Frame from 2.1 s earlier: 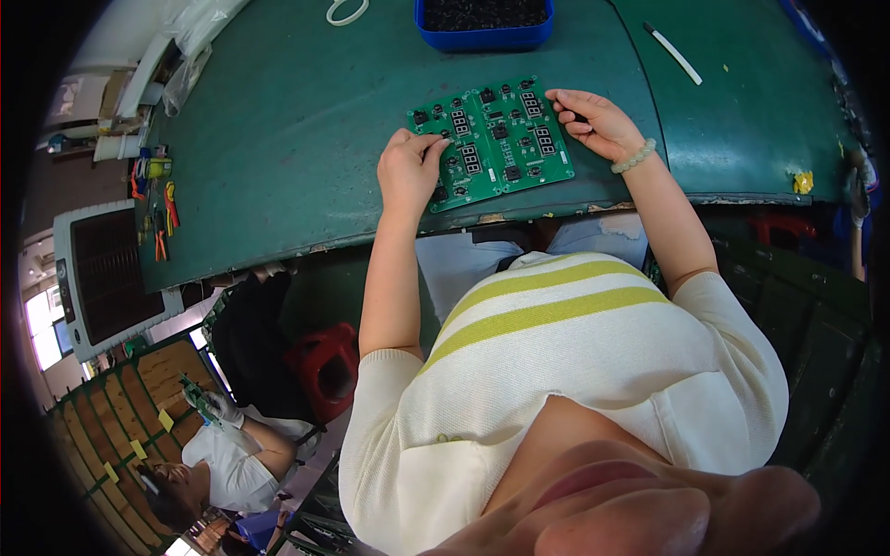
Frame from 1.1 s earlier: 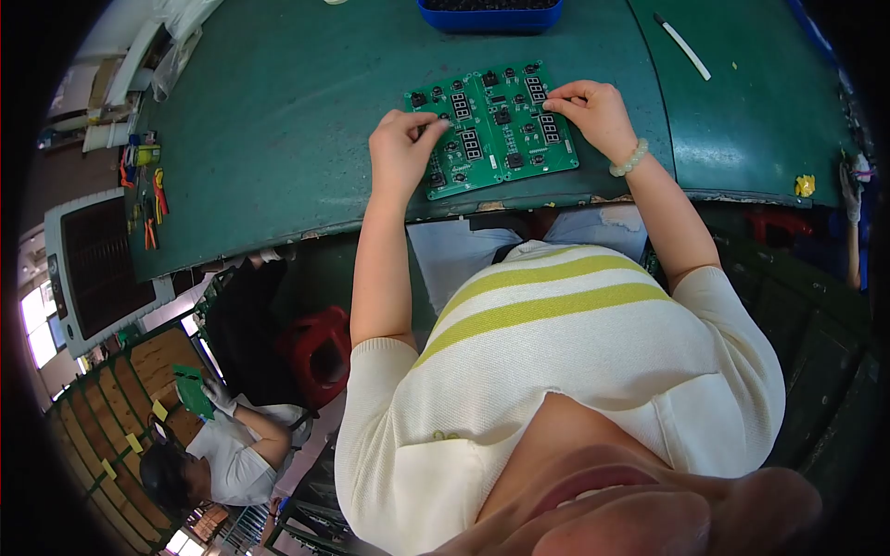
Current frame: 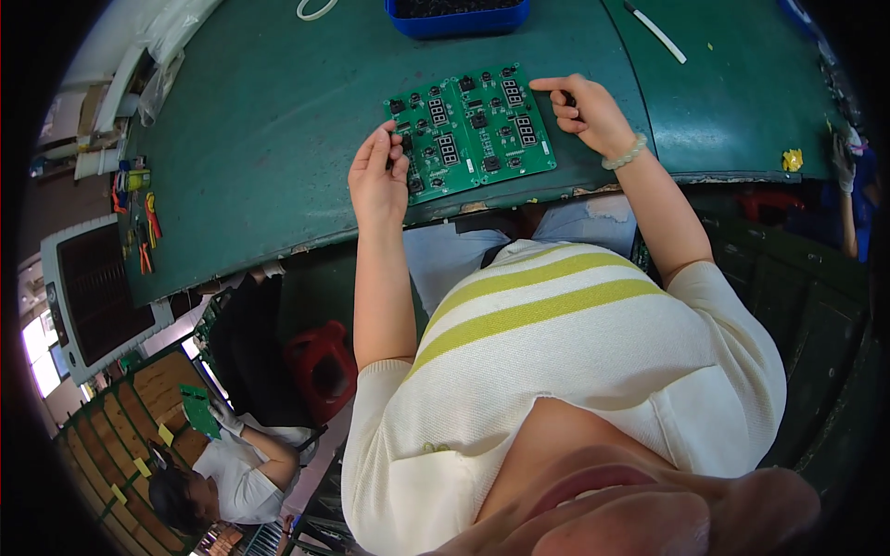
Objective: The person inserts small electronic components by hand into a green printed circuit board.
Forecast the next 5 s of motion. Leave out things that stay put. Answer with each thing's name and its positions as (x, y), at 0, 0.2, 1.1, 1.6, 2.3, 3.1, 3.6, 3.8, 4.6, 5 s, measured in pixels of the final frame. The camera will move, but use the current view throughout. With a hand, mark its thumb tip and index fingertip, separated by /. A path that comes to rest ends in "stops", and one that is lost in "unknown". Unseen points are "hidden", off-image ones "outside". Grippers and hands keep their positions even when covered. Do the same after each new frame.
handful of small black components: (391, 156) (389, 157) hidden hidden hidden hidden (375, 158) (368, 144) hidden hidden
left hand: (384, 134)/(393, 126) (385, 133)/(388, 121) (416, 125)/(407, 124) (422, 135)/(418, 125) (421, 135)/(419, 123) (373, 123)/(385, 116) (358, 126)/(364, 120) (363, 113)/(368, 103) (413, 109)/(414, 102) (412, 112)/(413, 104)
right hand: (553, 88)/(537, 89) (562, 81)/(540, 72) (546, 79)/(539, 75) (526, 89)/(529, 79) (521, 90)/(518, 82) (528, 99)/(523, 93) (547, 68)/(529, 68) (547, 77)/(533, 80) (537, 97)/(529, 93) (526, 100)/(528, 96)

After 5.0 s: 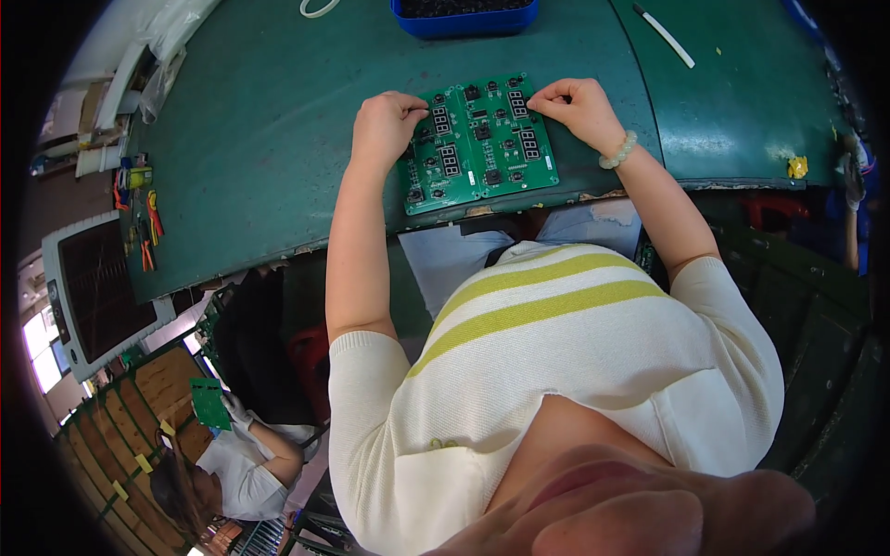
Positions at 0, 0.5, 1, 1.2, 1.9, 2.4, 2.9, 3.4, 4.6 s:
left hand: (423, 113)/(423, 106) (426, 111)/(426, 100) (422, 115)/(419, 108) (421, 111)/(417, 108) (370, 107)/(379, 101) (432, 76)/(429, 77) (448, 90)/(436, 89) (448, 94)/(442, 89) (394, 91)/(405, 83)
right hand: (538, 104)/(539, 100) (538, 110)/(540, 103) (541, 105)/(533, 96) (541, 98)/(533, 91) (550, 65)/(535, 65) (550, 57)/(534, 64) (513, 70)/(511, 73) (491, 93)/(505, 87) (496, 83)/(498, 77)

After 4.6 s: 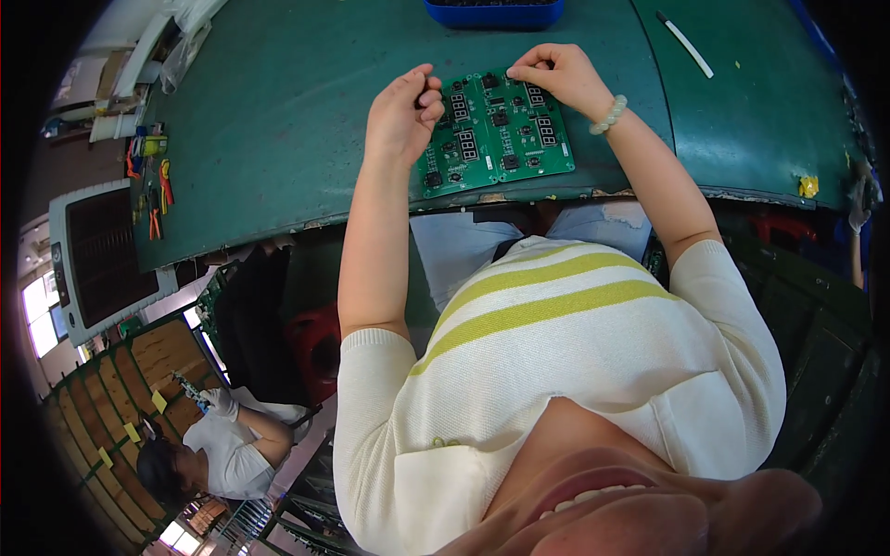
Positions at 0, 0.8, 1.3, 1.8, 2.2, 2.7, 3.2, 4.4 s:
left hand: (419, 74)/(430, 68) (476, 98)/(466, 94) (476, 99)/(467, 96) (465, 86)/(466, 84) (444, 89)/(451, 93) (464, 105)/(466, 99) (477, 123)/(472, 117) (434, 76)/(444, 80)
right hand: (518, 76)/(520, 70) (511, 80)/(516, 77) (580, 59)/(566, 61) (553, 87)/(540, 84) (526, 110)/(535, 105) (527, 106)/(537, 103) (588, 75)/(569, 71) (536, 94)/(526, 93)

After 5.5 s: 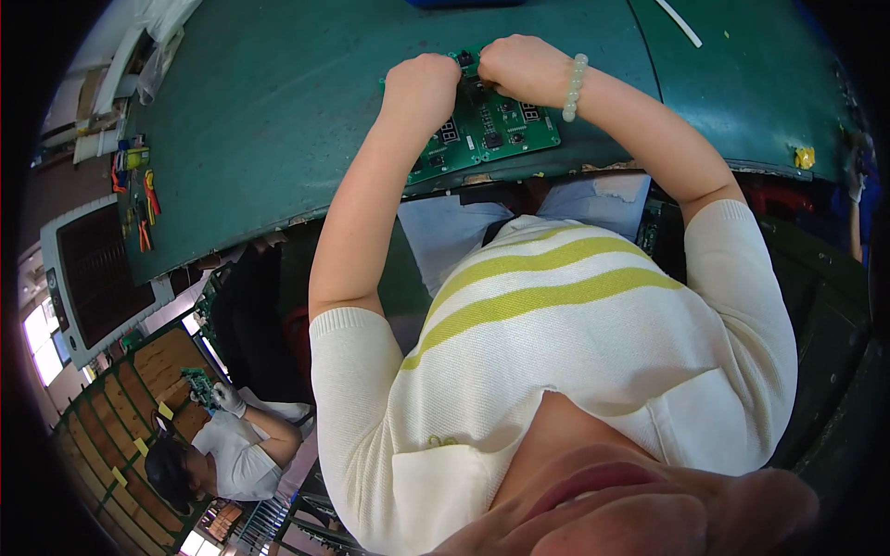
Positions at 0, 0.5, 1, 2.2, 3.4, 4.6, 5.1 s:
green printed circuit board: (466, 111) (465, 117) (466, 110) (473, 84) (473, 84) (468, 81) (481, 79)
left hand: (449, 85)/(449, 83) (449, 84)/(450, 84) (436, 93)/(441, 86) (395, 109)/(401, 101) (440, 123)/(432, 118) (426, 124)/(416, 124) (437, 118)/(421, 116)
right hand: (507, 84)/(503, 82) (490, 82)/(488, 81) (502, 87)/(499, 84) (577, 60)/(551, 49) (550, 76)/(549, 72) (509, 88)/(511, 78) (523, 78)/(522, 77)

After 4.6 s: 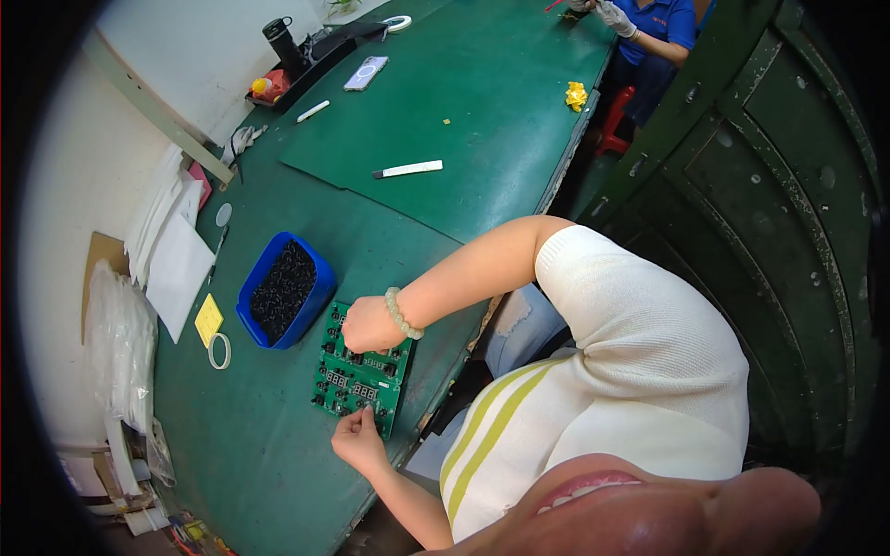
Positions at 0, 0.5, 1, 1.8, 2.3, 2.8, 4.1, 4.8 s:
left hand: (368, 411)/(364, 415) (369, 404)/(360, 410) (330, 432)/(342, 422) (365, 425)/(366, 421) (385, 418)/(379, 415) (391, 418)/(385, 416) (392, 428)/(388, 412) (387, 428)/(384, 413)
right hand: (384, 349)/(378, 342) (383, 336)/(383, 335) (397, 271)/(391, 283) (411, 350)/(406, 345) stops

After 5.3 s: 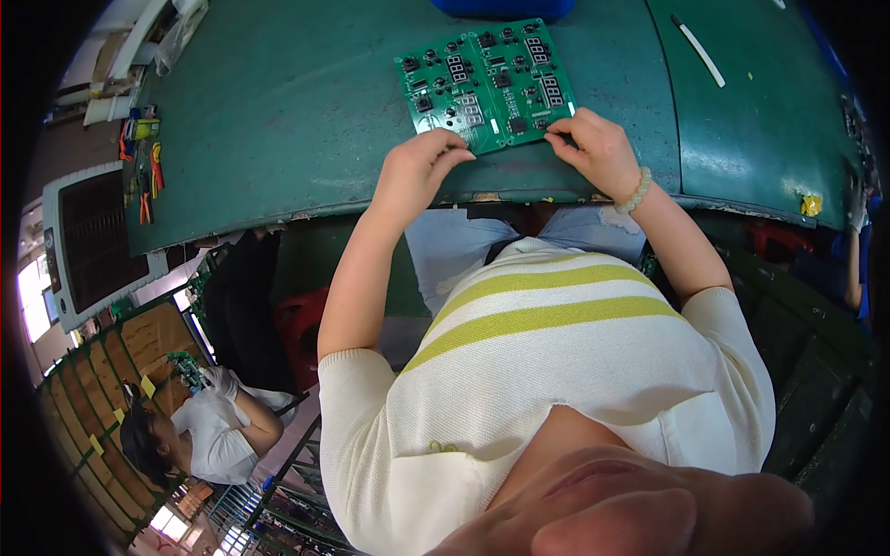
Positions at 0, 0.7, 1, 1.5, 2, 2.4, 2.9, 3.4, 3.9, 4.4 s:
left hand: (466, 149)/(467, 146) (460, 118)/(452, 111) (463, 120)/(458, 108) (429, 92)/(440, 89) (465, 120)/(459, 107) (464, 122)/(461, 108) (467, 125)/(461, 109) (464, 119)/(456, 107) (462, 118)/(457, 112) (456, 118)/(461, 110)
right hand: (557, 142)/(562, 135) (599, 98)/(579, 101) (599, 106)/(580, 97) (583, 93)/(568, 85) (543, 101)/(550, 88) (538, 100)/(549, 92) (543, 92)/(550, 89) (547, 95)/(549, 92) (544, 95)/(538, 89) (615, 97)/(602, 88)

